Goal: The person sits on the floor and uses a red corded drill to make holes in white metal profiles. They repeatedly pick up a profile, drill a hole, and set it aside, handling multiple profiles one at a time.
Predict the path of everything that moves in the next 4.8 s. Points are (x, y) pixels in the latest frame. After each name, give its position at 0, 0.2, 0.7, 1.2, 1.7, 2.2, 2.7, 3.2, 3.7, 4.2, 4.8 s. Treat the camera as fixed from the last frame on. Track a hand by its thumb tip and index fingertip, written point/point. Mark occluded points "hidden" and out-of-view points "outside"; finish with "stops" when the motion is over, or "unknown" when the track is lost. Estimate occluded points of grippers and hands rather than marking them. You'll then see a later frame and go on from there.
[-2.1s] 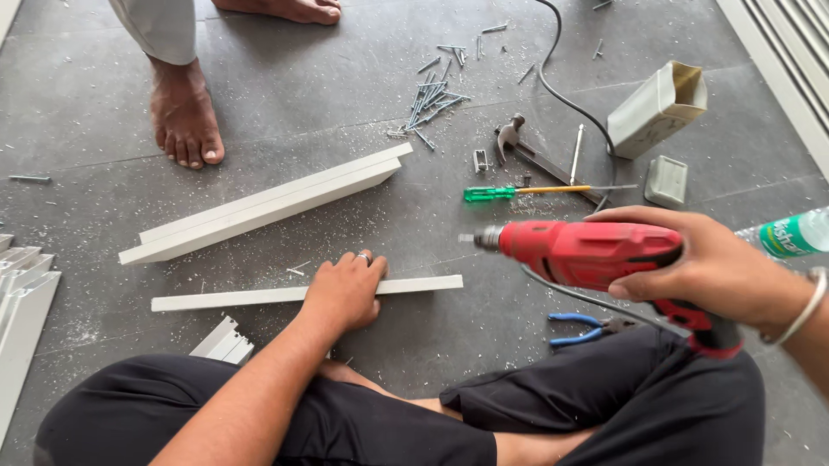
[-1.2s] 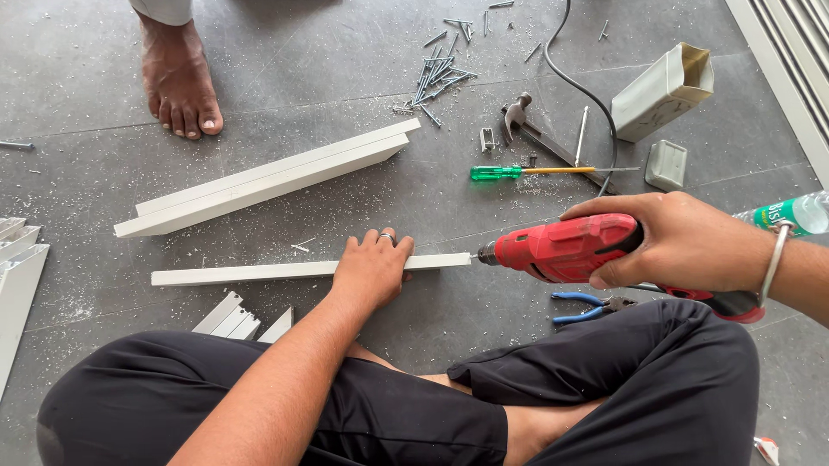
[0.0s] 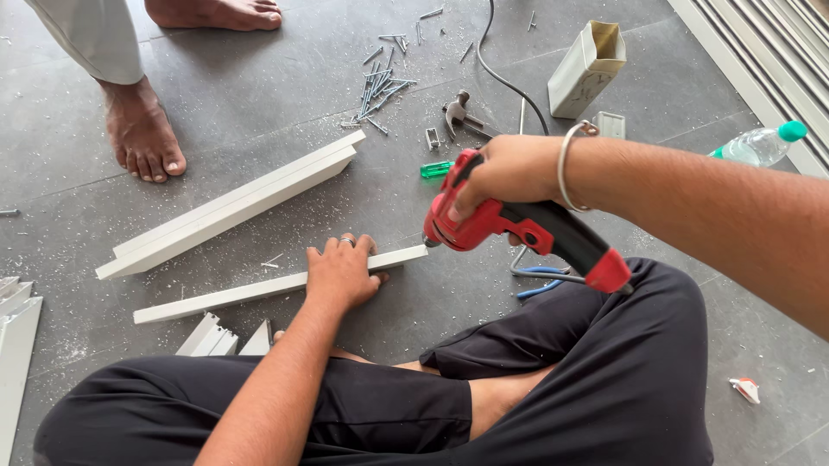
red corded drill: (499, 217) (510, 214) (494, 233) (502, 232) (501, 221) (501, 223) (479, 224) (486, 223) (495, 209) (508, 216) (495, 219)
left hand: (383, 279)/(367, 251) (408, 271)/(387, 231) (433, 250)/(407, 227) (433, 267)/(417, 223) (397, 268)/(382, 249) (397, 267)/(382, 250) (396, 267)/(383, 249) (391, 268)/(381, 248) (397, 270)/(380, 259) (408, 269)/(397, 262) (400, 264)/(399, 264)
right hand: (452, 217)/(476, 210) (469, 214)/(478, 202) (456, 239)/(465, 215) (463, 247)/(472, 218) (454, 219)/(472, 204) (452, 220)/(473, 206) (451, 247)/(448, 211) (460, 241)/(483, 215) (484, 232)/(478, 198) (509, 249)/(491, 200) (507, 250)/(480, 203)

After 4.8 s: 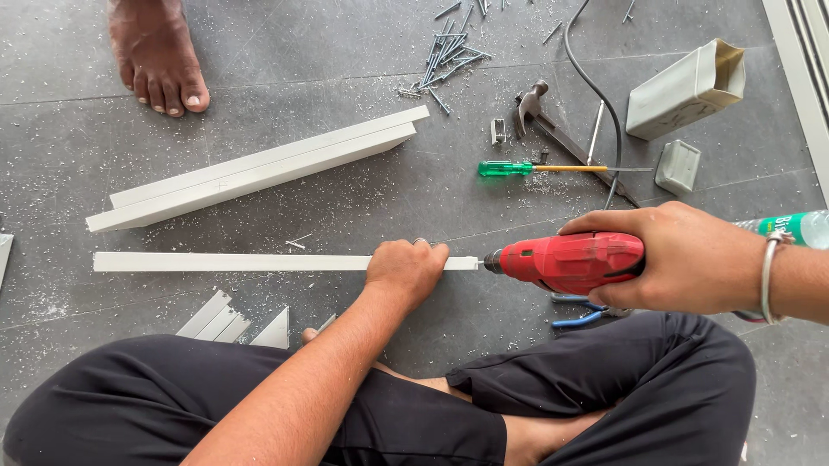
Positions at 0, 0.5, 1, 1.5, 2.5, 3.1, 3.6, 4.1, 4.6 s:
red corded drill: (576, 261) (583, 277) (584, 276) (589, 273) (591, 290) (590, 289) (586, 281) stops
right hand: (588, 304)/(558, 235) (600, 318)/(562, 241) (609, 319)/(564, 245) (613, 312)/(566, 240) (616, 328)/(563, 253) (616, 330)/(559, 255) (617, 323)/(555, 250) stops

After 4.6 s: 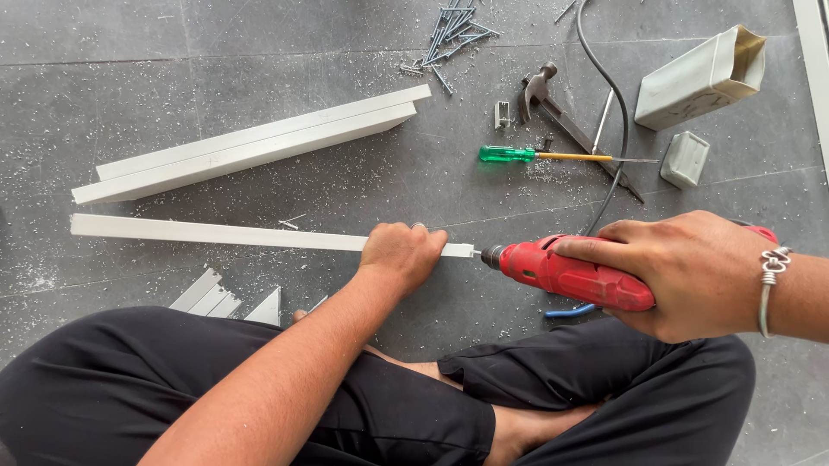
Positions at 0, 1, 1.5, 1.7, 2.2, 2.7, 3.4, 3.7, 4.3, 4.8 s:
red corded drill: (583, 274) (537, 220) (546, 227) (548, 223) (568, 234) (573, 249) (570, 250) (565, 249) (553, 249) (553, 245)
white metal profile: (273, 238) (278, 235) (287, 237) (285, 230) (280, 233) (285, 234) (284, 235) (283, 235) (284, 234) (291, 238)
left hand: (427, 247)/(426, 248) (419, 248)/(405, 229) (427, 250)/(405, 231) (424, 248)/(402, 233) (424, 246)/(410, 234) (424, 247)/(421, 238) stops
right hand: (616, 311)/(551, 240) (559, 262)/(538, 201) (540, 257)/(539, 204) (540, 257)/(537, 201) (570, 274)/(544, 200) (597, 292)/(561, 218) (595, 295)/(553, 217) (591, 292)/(543, 216) (581, 292)/(533, 222) (593, 284)/(536, 214)

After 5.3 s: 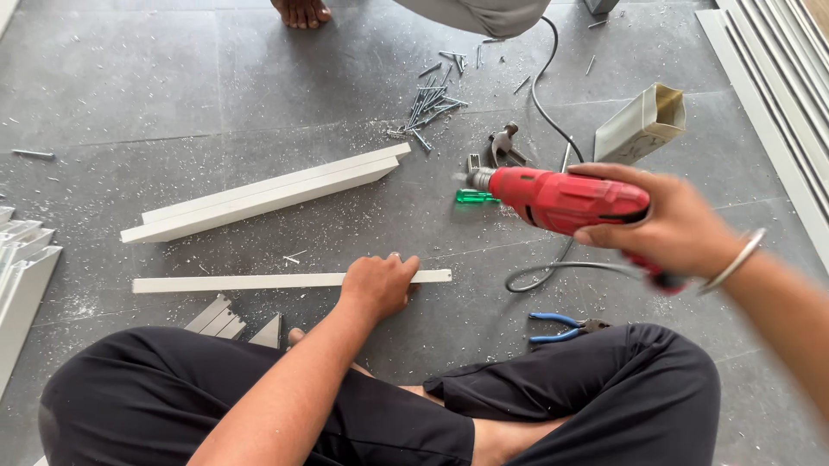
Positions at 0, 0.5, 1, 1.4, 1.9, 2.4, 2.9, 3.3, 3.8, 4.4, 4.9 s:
red corded drill: (570, 203) (568, 237) (554, 234) (549, 236) (545, 232) (545, 234) (544, 234) (542, 233) (575, 244) (544, 278) (538, 270)
white metal profile: (293, 281) (298, 267) (200, 193) (290, 271) (299, 270) (294, 275) (293, 276) (290, 282) (298, 283) stops
left hand: (413, 288)/(403, 273) (349, 283)/(354, 244) (221, 181)/(192, 191) (292, 255)/(215, 275) (360, 257)/(330, 223) (434, 286)/(413, 289) (438, 267)/(417, 274) (405, 292)/(399, 276) (416, 288)/(412, 268) (419, 286)/(416, 264) (432, 300)/(423, 266)
right hand: (583, 240)/(581, 180) (578, 247)/(568, 231) (565, 235)/(551, 228) (559, 237)/(548, 230) (557, 233)/(544, 225) (556, 236)/(545, 226) (553, 237)/(542, 228) (552, 237)/(542, 228) (585, 276)/(575, 215) (550, 313)/(537, 253) (512, 288)/(510, 253)

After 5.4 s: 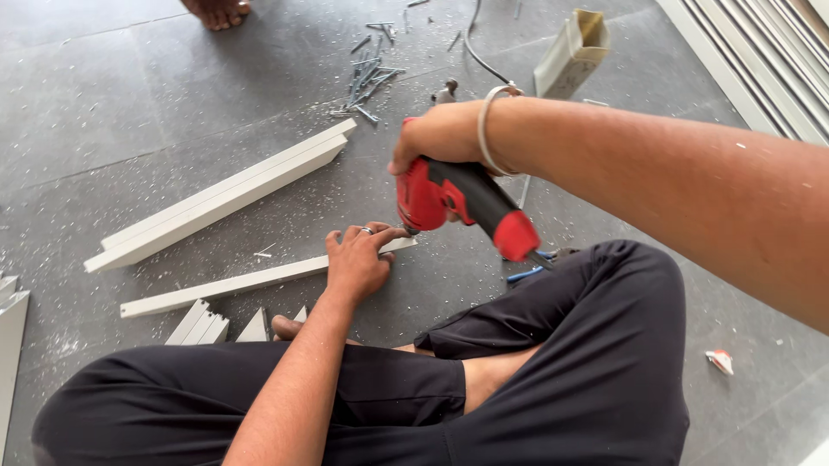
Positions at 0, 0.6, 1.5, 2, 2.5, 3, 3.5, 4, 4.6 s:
red corded drill: (443, 188) (477, 202) (493, 215) (492, 219) (502, 232) (497, 229) stops
white metal profile: (272, 276) (270, 277) (263, 289) (262, 287) (260, 287) (255, 284) stops
left hand: (389, 256)/(406, 234) (390, 257)/(385, 238) (400, 259)/(401, 249) stops
right hand: (394, 174)/(420, 176) (434, 209)/(442, 192) (509, 243)/(485, 193) (516, 250)/(470, 195) (546, 248)/(474, 211) (539, 243)/(469, 211) stops

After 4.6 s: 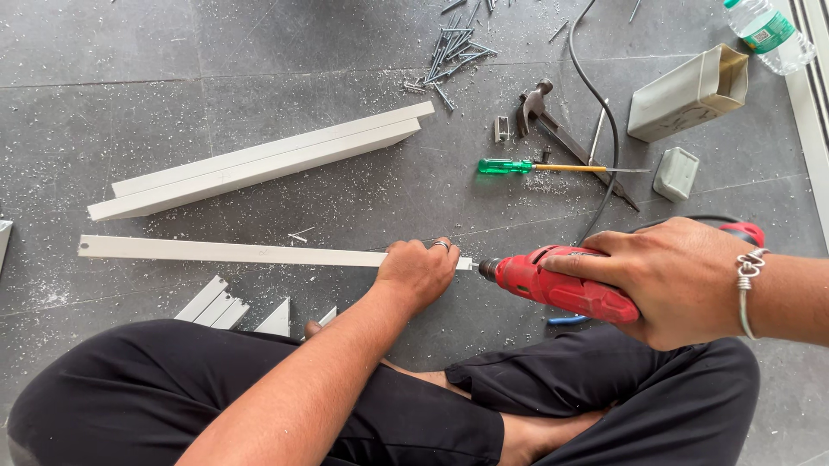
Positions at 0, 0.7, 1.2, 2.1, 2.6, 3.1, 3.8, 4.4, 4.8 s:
red corded drill: (570, 285) (567, 282) (566, 283) (605, 259) (594, 243) (600, 236) (586, 233) (588, 222) (631, 209)
white metal profile: (276, 255) (276, 253) (276, 249) (298, 264) (317, 242) stops
left hand: (437, 266)/(437, 255) (435, 265)/(439, 250) (438, 264)/(438, 256) (442, 246)/(445, 236) (454, 236)/(456, 226) (453, 238)/(463, 224) (457, 235)/(467, 222) (457, 229)/(459, 219) (490, 239)/(469, 218)
right hand: (616, 318)/(545, 255) (632, 313)/(536, 259) (637, 315)/(541, 264) (628, 308)/(596, 225) (606, 286)/(586, 213) (600, 269)/(592, 208) (570, 258)/(564, 217) (563, 247)/(564, 205) (636, 234)/(630, 188)

